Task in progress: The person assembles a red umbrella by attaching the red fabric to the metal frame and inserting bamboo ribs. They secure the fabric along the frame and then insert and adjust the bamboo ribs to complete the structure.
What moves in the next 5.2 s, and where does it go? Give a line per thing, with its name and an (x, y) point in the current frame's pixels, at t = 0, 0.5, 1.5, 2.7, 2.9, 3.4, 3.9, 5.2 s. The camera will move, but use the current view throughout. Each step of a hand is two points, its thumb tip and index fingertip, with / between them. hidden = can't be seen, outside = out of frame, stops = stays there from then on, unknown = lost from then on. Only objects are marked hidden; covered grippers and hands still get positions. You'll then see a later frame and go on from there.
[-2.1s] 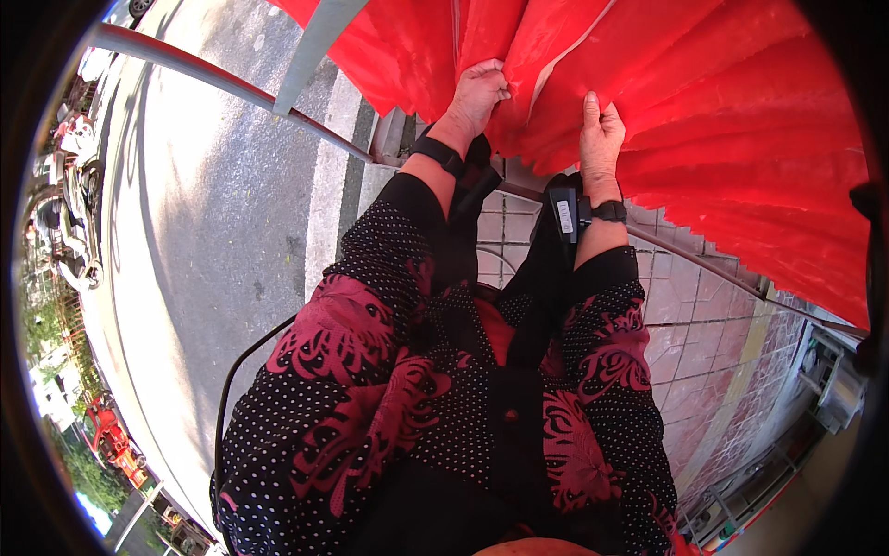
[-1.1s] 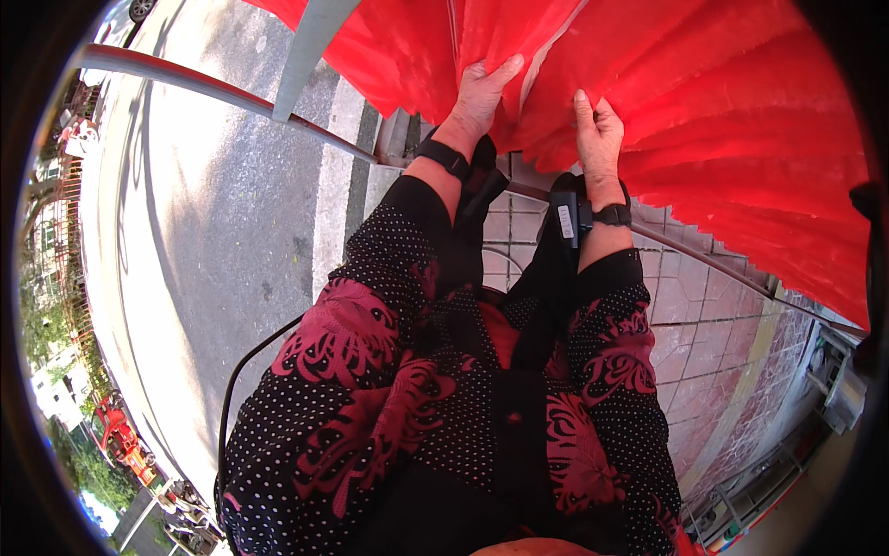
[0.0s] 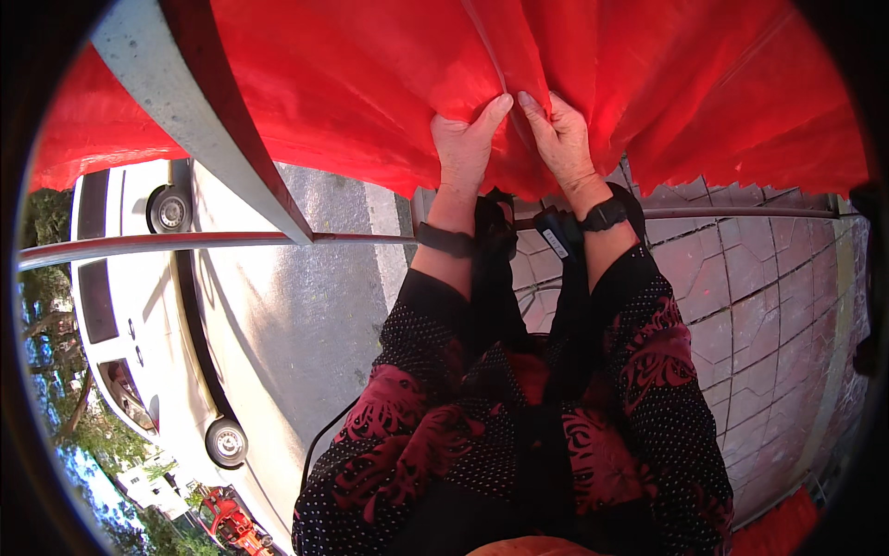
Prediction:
red pleated fabric: (500, 76) (514, 80) (527, 2) outside outside outside outside outside
left hand: (503, 101)/(490, 81) (482, 83)/(464, 67) (491, 57)/(489, 52) (484, 40)/(480, 40) (478, 13)/(473, 5) outside unknown
right hand: (520, 100)/(515, 89) (525, 97)/(513, 87) (508, 99)/(512, 75) (521, 23)/(525, 20) outside outside unknown

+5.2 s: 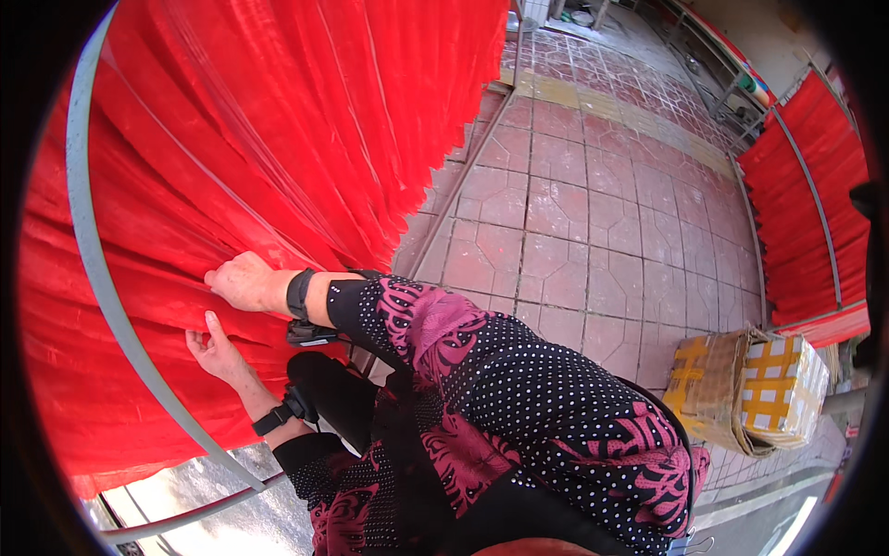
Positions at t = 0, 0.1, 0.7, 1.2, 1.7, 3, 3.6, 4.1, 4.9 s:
red pleated fabric: (250, 195) (253, 195) (233, 264) (225, 281) (224, 257) (234, 279) (268, 249) (272, 277) (288, 298)
left hand: (207, 315)/(193, 318) (206, 305)/(197, 308) (250, 333)/(248, 335) (254, 334)/(251, 342) (173, 272)/(174, 273) (260, 349)/(260, 349) (273, 339)/(272, 336) (261, 337)/(255, 335) (261, 327)/(258, 319)
right hand: (221, 291)/(224, 287) (224, 294)/(223, 290) (233, 274)/(236, 265) (240, 281)/(240, 275) (158, 277)/(159, 244) (253, 274)/(257, 270) (270, 304)/(272, 294) (269, 311)/(274, 315) (272, 292)/(279, 292)

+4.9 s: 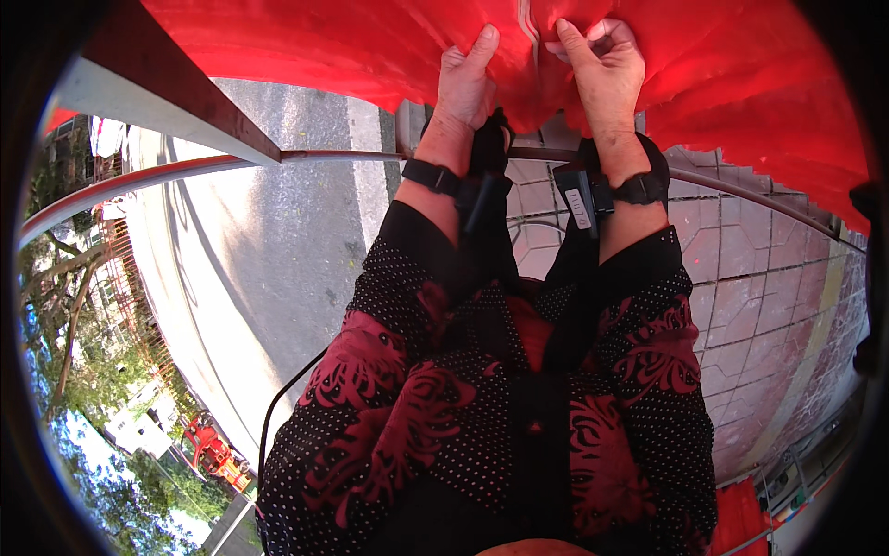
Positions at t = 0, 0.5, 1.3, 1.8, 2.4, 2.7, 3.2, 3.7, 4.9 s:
red pleated fabric: (569, 56) (551, 52) (547, 54) (546, 54) (536, 54) (535, 53) (535, 63) (537, 55) outside
thin bamboo rib: (529, 25) (536, 10) (547, 10) (551, 12) (542, 17) (535, 11) (528, 7) (528, 10) outside
left hand: (490, 31)/(498, 18) (505, 37)/(513, 23) (520, 39)/(526, 24) (516, 36)/(526, 24) (507, 32)/(517, 21) (504, 29)/(512, 19) (502, 29)/(514, 18) (506, 34)/(522, 30) (518, 46)/(534, 48)
right hand: (565, 25)/(572, 36) (536, 32)/(542, 16) (551, 22)/(554, 11) (557, 20)/(564, 13) (554, 22)/(546, 20) (542, 29)/(540, 21) (528, 38)/(523, 17) (527, 47)/(519, 9) (542, 9)/(534, 2)

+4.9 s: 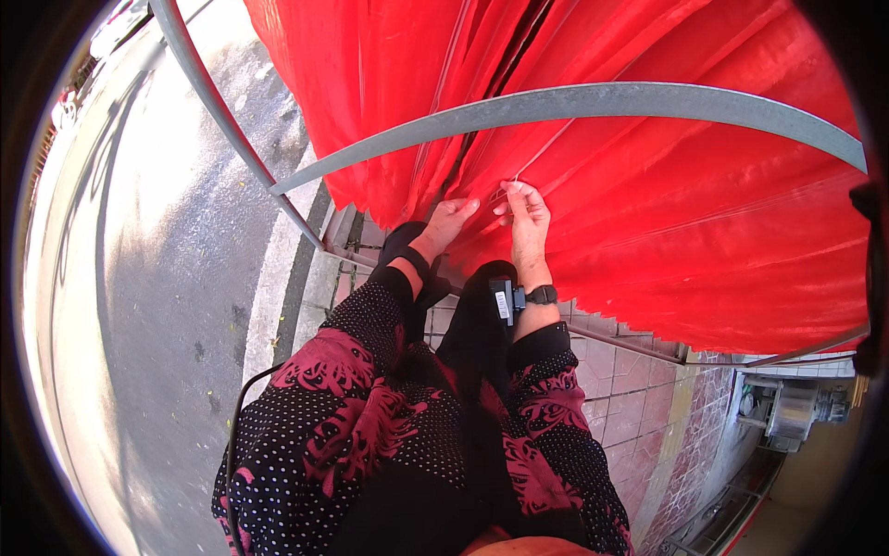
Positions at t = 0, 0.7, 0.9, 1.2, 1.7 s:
right hand: (511, 189)/(508, 183) (511, 188)/(512, 177) (510, 190)/(512, 176) (513, 186)/(517, 171) (530, 200)/(544, 186)

